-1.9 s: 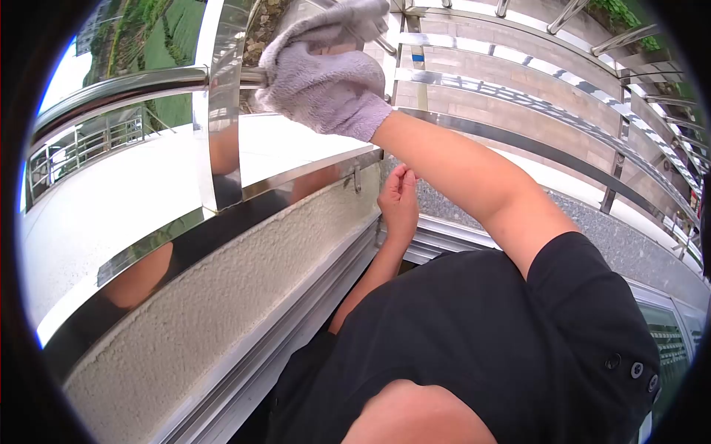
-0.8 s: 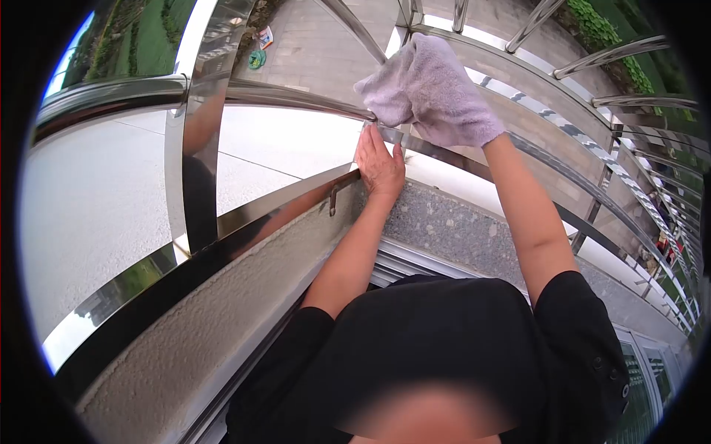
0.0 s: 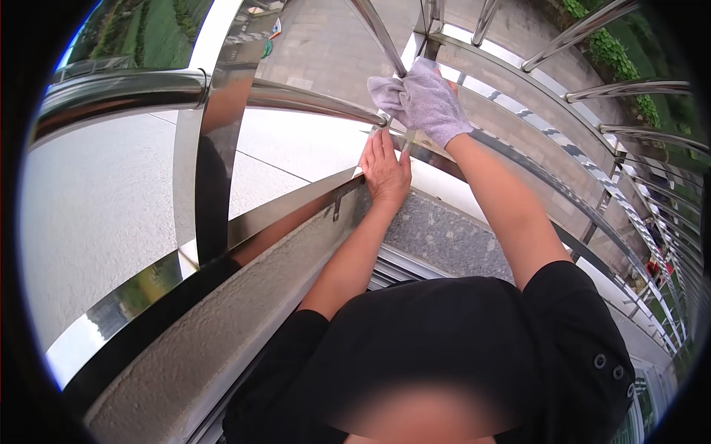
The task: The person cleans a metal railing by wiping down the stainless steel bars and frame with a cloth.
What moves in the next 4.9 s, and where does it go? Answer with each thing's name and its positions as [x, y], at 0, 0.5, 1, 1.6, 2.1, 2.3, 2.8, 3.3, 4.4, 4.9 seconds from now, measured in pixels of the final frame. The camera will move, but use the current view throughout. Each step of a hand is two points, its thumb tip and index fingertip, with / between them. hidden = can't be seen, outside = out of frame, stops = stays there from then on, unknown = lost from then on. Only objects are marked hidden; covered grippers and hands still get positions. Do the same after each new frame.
lavender cleaning cloth: [422, 100] [428, 82] [423, 80] [423, 88] [423, 91] [426, 101] [422, 99] [430, 100] [475, 206] [448, 214]
left hand: [407, 154]/[384, 129] [406, 154]/[388, 132] [406, 154]/[392, 135] [405, 154]/[392, 134] [408, 154]/[394, 135] [407, 155]/[395, 135] [408, 154]/[395, 135] [405, 156]/[390, 137] [367, 163]/[388, 151] [367, 157]/[379, 147]
right hand: [400, 94]/[405, 85] [408, 54]/[413, 53] [409, 58]/[407, 57] [412, 81]/[415, 79] [406, 80]/[415, 82] [404, 86]/[416, 88] [404, 93]/[415, 94] [417, 85]/[415, 80] [476, 239]/[487, 201] [470, 243]/[471, 219]

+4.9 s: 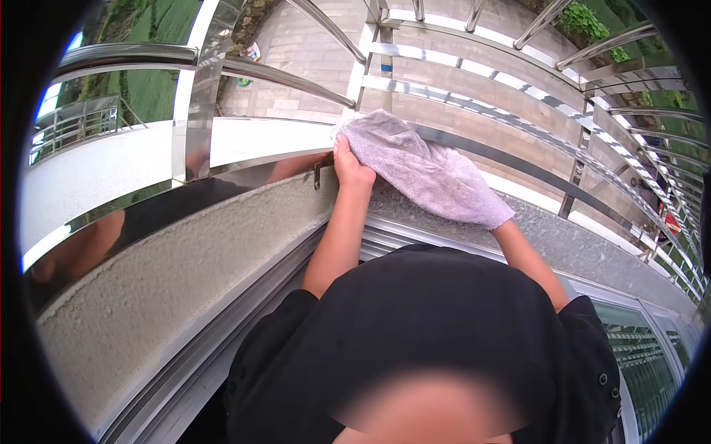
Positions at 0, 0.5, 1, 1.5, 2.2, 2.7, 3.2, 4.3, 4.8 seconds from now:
lavender cleaning cloth: [422, 169] [440, 179] [401, 164] [409, 167] [404, 172] [410, 167] [403, 152] [408, 156] [407, 157]
left hand: [340, 133]/[349, 124] [417, 161]/[426, 153] [346, 119]/[335, 114] [371, 133]/[357, 118] [374, 132]/[367, 126] [371, 133]/[364, 117] [370, 132]/[358, 112] [378, 131]/[360, 113] [378, 129]/[363, 115]
right hand: [448, 191]/[445, 170] [420, 123]/[415, 101] [354, 83]/[353, 78] [351, 99]/[344, 99] [358, 110]/[361, 103] [356, 99]/[354, 103] [356, 88]/[357, 79] [351, 94]/[349, 92] [354, 91]/[351, 91]

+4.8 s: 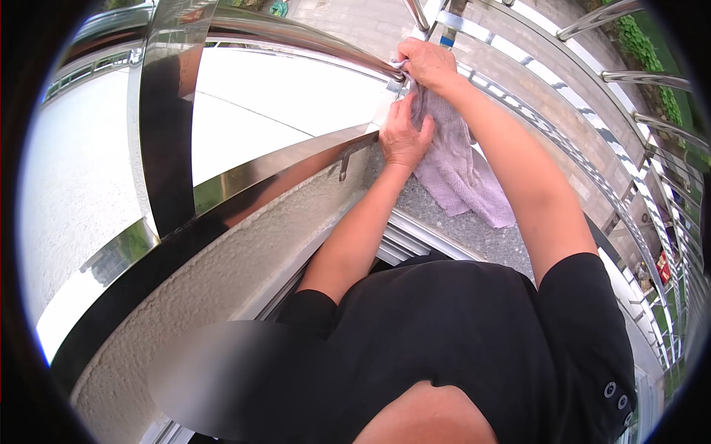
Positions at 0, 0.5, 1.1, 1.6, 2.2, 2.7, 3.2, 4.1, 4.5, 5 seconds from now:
lavender cleaning cloth: [453, 159] [451, 175] [450, 178] [455, 181] [450, 209] [354, 87] [416, 102] [428, 116] stops
left hand: [428, 118]/[414, 96] [427, 113]/[418, 103] [425, 114]/[416, 109] [418, 120]/[415, 111] [414, 153]/[402, 137] [282, 17]/[231, 34] [401, 89]/[387, 73] [409, 114]/[409, 103] [415, 114]/[417, 102] [413, 112]/[404, 94]
right hand: [408, 62]/[404, 61] [416, 90]/[414, 86] [403, 75]/[398, 68] [425, 106]/[420, 89] [456, 276]/[462, 271] [463, 197]/[464, 186] [467, 154]/[459, 143] [467, 169]/[458, 159] [462, 165]/[453, 154] [477, 161]/[469, 149]

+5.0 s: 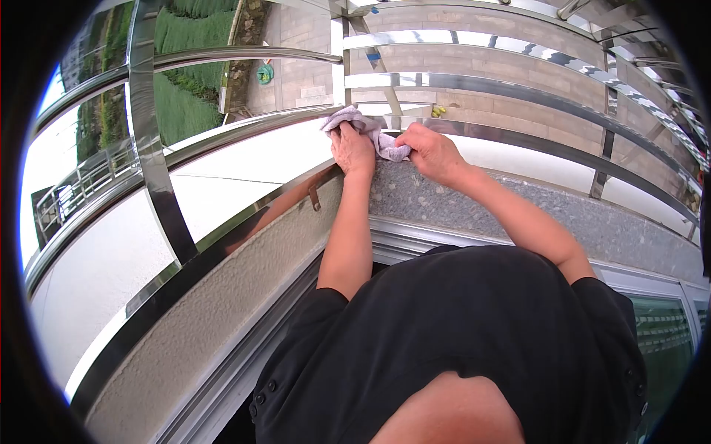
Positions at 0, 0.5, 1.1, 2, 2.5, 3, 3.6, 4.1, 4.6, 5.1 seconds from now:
lavender cleaning cloth: [367, 129] [366, 138] [387, 113] [386, 98] [388, 94] [377, 98] [379, 99] [380, 98] [384, 99] [418, 90]
left hand: [361, 133]/[347, 123] [351, 132]/[340, 118] [344, 106]/[328, 96] [351, 66]/[333, 66] [358, 71]/[359, 61] [355, 70]/[358, 61] [362, 74]/[359, 74] [350, 83]/[360, 69] [361, 84]/[370, 75] [417, 94]/[414, 71]
right hand: [414, 150]/[400, 144] [408, 149]/[393, 145] [450, 102]/[442, 78] [536, 62]/[537, 62] [536, 64]/[538, 62] [537, 66]/[537, 62] [541, 71]/[540, 65] [539, 69]/[541, 67] [539, 66]/[540, 63] [537, 68]/[537, 63]

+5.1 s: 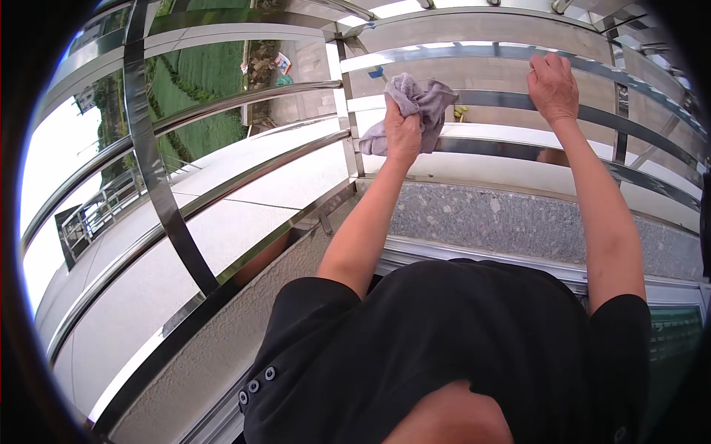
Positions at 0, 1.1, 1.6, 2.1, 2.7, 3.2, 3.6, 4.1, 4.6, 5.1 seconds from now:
lavender cleaning cloth: [416, 111] [370, 205] [359, 200] [399, 127] [386, 52] [400, 61] [391, 70] [369, 43] [466, 44] [472, 27]
left hand: [415, 115]/[410, 91] [372, 260]/[351, 217] [293, 245]/[305, 204] [385, 168]/[385, 160] [368, 105]/[353, 92] [372, 105]/[357, 94] [371, 102]/[355, 92] [374, 102]/[362, 93] stops
right hand: [537, 72]/[536, 67] [422, 173]/[410, 189] [445, 182]/[432, 176] [482, 99]/[416, 65] [335, 44]/[341, 35] [354, 36]/[356, 35] [359, 62]/[353, 54] [337, 45]/[334, 31] [457, 37]/[463, 11] outside

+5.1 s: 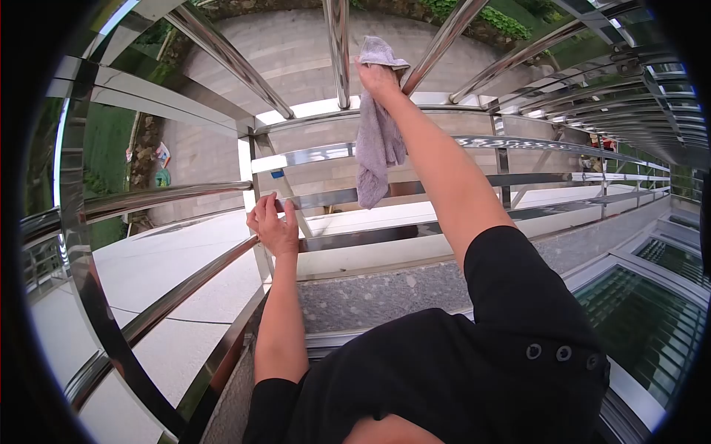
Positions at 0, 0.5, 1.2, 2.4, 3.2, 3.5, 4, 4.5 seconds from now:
lavender cleaning cloth: [378, 124] [381, 125] [418, 137] [436, 234] [413, 166] [407, 168] [397, 165] [412, 165]
left hand: [288, 205]/[276, 196] [286, 204]/[273, 196] [284, 204]/[272, 196] [423, 195]/[423, 185] [385, 99]/[380, 97] [385, 102]/[375, 99] [392, 82]/[375, 75] [392, 88]/[383, 83]
right hand: [354, 62]/[364, 63] [353, 101]/[358, 89] [407, 141]/[401, 115] [452, 201]/[427, 196] [423, 145]/[420, 147] [411, 123]/[408, 130] [401, 105]/[398, 116] [429, 117]/[432, 123]

